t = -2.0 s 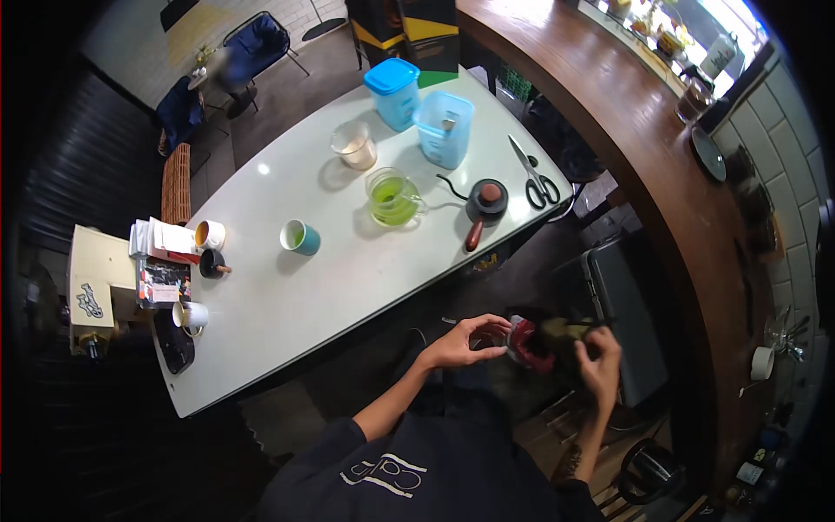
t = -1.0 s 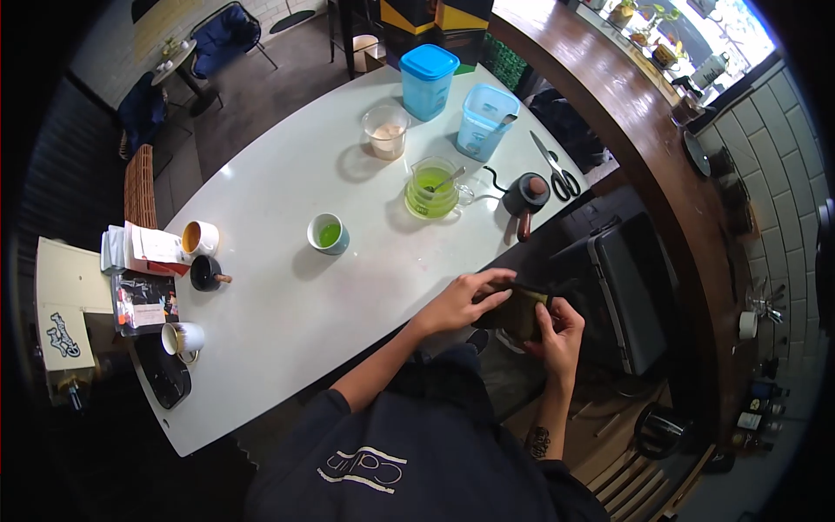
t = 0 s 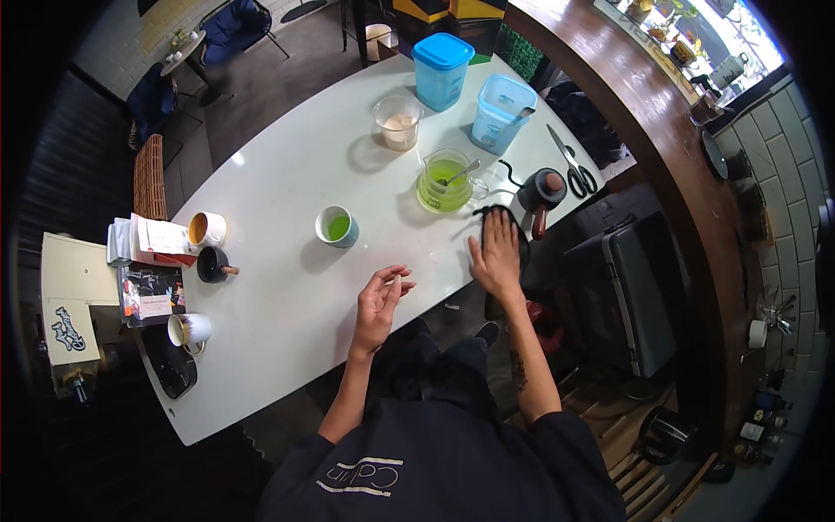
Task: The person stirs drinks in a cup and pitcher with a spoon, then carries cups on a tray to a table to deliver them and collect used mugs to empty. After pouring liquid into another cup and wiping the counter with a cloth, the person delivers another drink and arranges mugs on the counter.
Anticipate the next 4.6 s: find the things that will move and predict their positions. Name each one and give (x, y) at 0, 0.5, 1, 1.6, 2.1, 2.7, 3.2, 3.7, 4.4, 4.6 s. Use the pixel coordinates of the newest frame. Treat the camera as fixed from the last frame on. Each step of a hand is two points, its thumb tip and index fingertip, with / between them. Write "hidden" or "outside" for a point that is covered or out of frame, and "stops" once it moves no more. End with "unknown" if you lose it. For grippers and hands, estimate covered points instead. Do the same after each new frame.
dark olive cleaning cloth: (504, 241) (436, 263) (492, 238) (476, 259) (491, 243) (505, 229) (467, 257) (435, 256) (428, 285) (413, 274)
glass pitcher of green drink: (446, 183) (446, 183) (446, 183) (446, 183) (450, 175) (458, 162) stops
left hand: (400, 282)/(405, 269) (365, 285)/(370, 274) (390, 248)/(394, 235) (433, 206)/(409, 167) (464, 189)/(437, 144) (469, 177)/(437, 125) (376, 274)/(362, 240) (303, 294)/(298, 280) (320, 297)/(309, 280) (320, 303)/(310, 287)
right hand: (469, 242)/(488, 215) (396, 277)/(396, 244) (456, 250)/(471, 220) (417, 279)/(425, 243) (445, 256)/(456, 225) (473, 236)/(486, 205) (426, 279)/(439, 240) (397, 253)/(398, 218) (389, 306)/(389, 266) (376, 288)/(371, 253)

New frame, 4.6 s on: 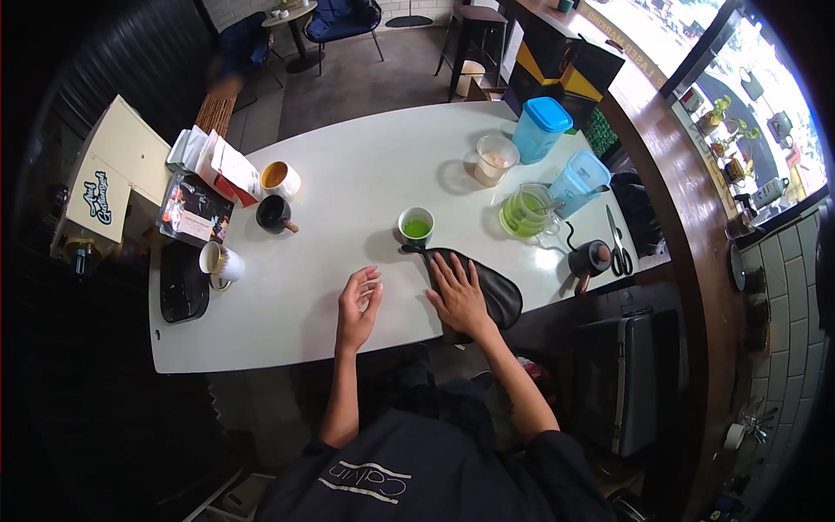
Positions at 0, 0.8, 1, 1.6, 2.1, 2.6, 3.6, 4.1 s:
dark olive cleaning cloth: (475, 290) (552, 338) (593, 385) (653, 411) (644, 399) stops
left hand: (381, 286)/(375, 269) (474, 313)/(476, 296) (514, 328)/(520, 315) (606, 371)/(612, 362) (585, 354)/(585, 341) (490, 306)/(479, 291) (440, 238)/(422, 206) (434, 244)/(428, 225)
right hand: (429, 294)/(436, 261) (569, 365)/(573, 353) (604, 398)/(609, 391) (672, 417)/(681, 415) (639, 360)/(639, 356) (600, 310)/(595, 311) (518, 303)/(513, 306) (548, 421)/(544, 416)

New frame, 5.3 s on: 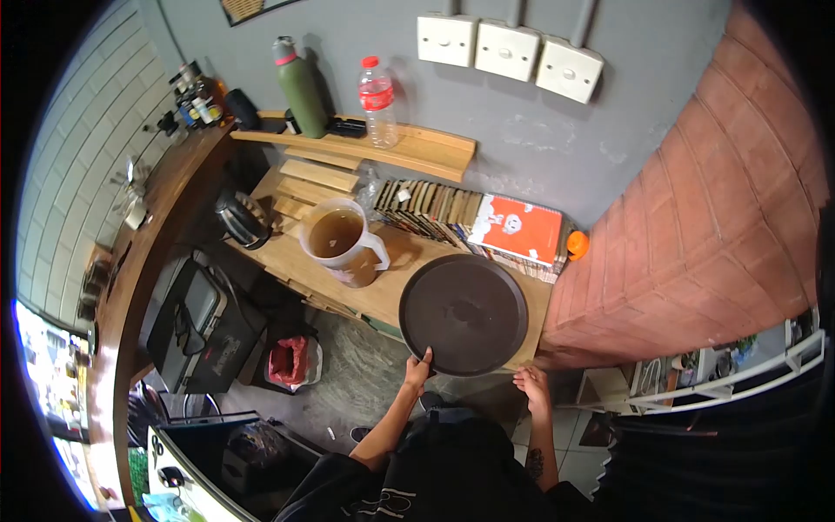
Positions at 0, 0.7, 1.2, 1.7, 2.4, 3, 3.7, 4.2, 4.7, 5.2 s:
round dark serving tray: (463, 315) (302, 425) outside outside outside outside outside outside outside outside
left hand: (429, 348)/(429, 350) (291, 477)/(298, 465) outside outside outside outside (573, 519)/outside outside outside outside
right hand: (521, 365)/(516, 369) (320, 360)/(327, 366) (230, 490)/(234, 485) outside outside outside outside outside outside outside

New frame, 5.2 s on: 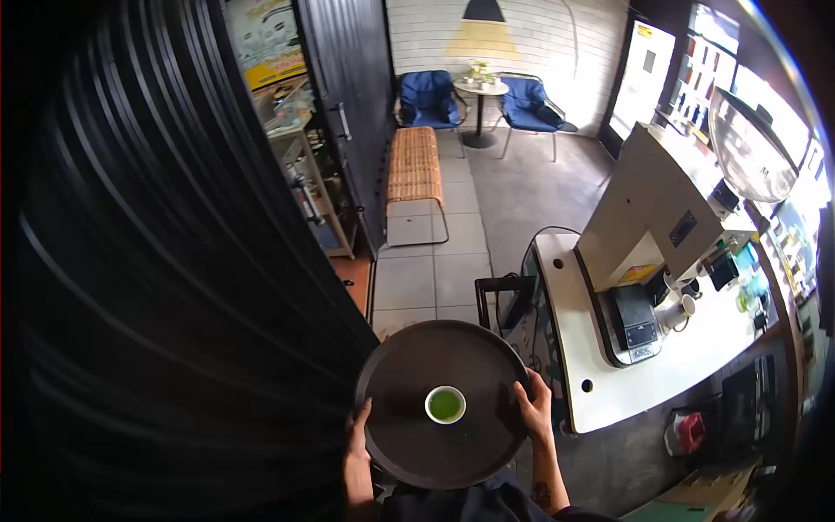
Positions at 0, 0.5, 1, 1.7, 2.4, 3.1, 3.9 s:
teal cup of green drink: (445, 405) (423, 306) (440, 212) (476, 155) (518, 121) (511, 95) (492, 80)
round dark serving tray: (444, 405) (426, 304) (448, 211) (476, 152) (520, 118) (511, 93) (493, 78)
left hand: (367, 402)/(369, 396) (364, 296)/(369, 298) (396, 195)/(407, 199) (445, 134)/(450, 142) (490, 111)/(491, 119) (483, 86)/(484, 96) (468, 81)/(467, 93)
right hand: (515, 382)/(520, 369) (487, 292)/(493, 287) (498, 210)/(504, 211) (515, 162)/(520, 164) (553, 118)/(554, 121) (538, 90)/(538, 94) (511, 68)/(511, 70)

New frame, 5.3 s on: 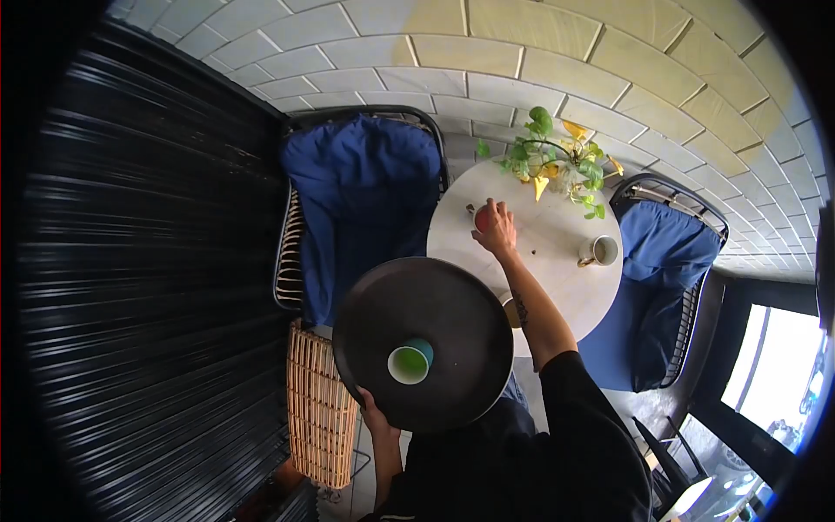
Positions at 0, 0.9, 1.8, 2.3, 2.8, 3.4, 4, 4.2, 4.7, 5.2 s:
teal cup of green drink: (410, 361) (424, 355) (431, 359) (465, 260) (482, 221) stops
round dark serving tray: (423, 345) (436, 338) (437, 346) (425, 357) (425, 355) (427, 352) (434, 351) stops
white mug with red drink: (485, 219) (543, 226) (545, 229) (545, 229) (545, 229) (540, 226) (545, 241) (546, 243) (542, 248) (553, 270)
left hand: (359, 387)/(371, 377) (367, 372)/(378, 365) (374, 383)/(387, 375) (368, 399)/(383, 392) (369, 400)/(385, 392) (370, 395)/(383, 389) (375, 392)/(387, 385) stops
right hand: (474, 237)/(490, 199) (529, 239)/(552, 207) (438, 375)/(425, 336) (457, 278)/(468, 238) (472, 232)/(489, 206) (531, 240)/(523, 198) (542, 230)/(555, 225) (553, 228)/(561, 238) (554, 250)/(548, 265) (568, 277)/(558, 290)

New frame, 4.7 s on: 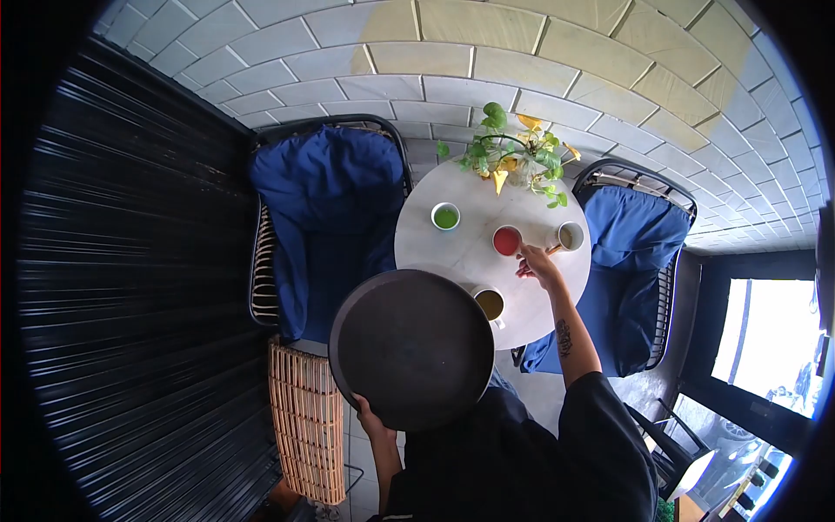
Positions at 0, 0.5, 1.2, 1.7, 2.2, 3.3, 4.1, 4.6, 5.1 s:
round dark serving tray: (411, 350) (415, 353) (492, 417) (551, 489) (587, 520) (646, 480) (610, 492) stops
white mug with red drink: (508, 240) (519, 258) (537, 463) outside outside (661, 516) (653, 460) stops
left hand: (353, 394)/(366, 387) (353, 390)/(364, 383) (430, 406)/(432, 397) (542, 472)/(537, 459) (592, 510)/(588, 502) (651, 479)/(637, 471) (610, 492)/(586, 495) stops
right hand: (520, 241)/(516, 257) (535, 264)/(528, 279) (542, 461)/(525, 467) outside outside (650, 520)/(644, 520) (649, 460)/(644, 461) (653, 459)/(649, 461) (656, 460)/(652, 462)

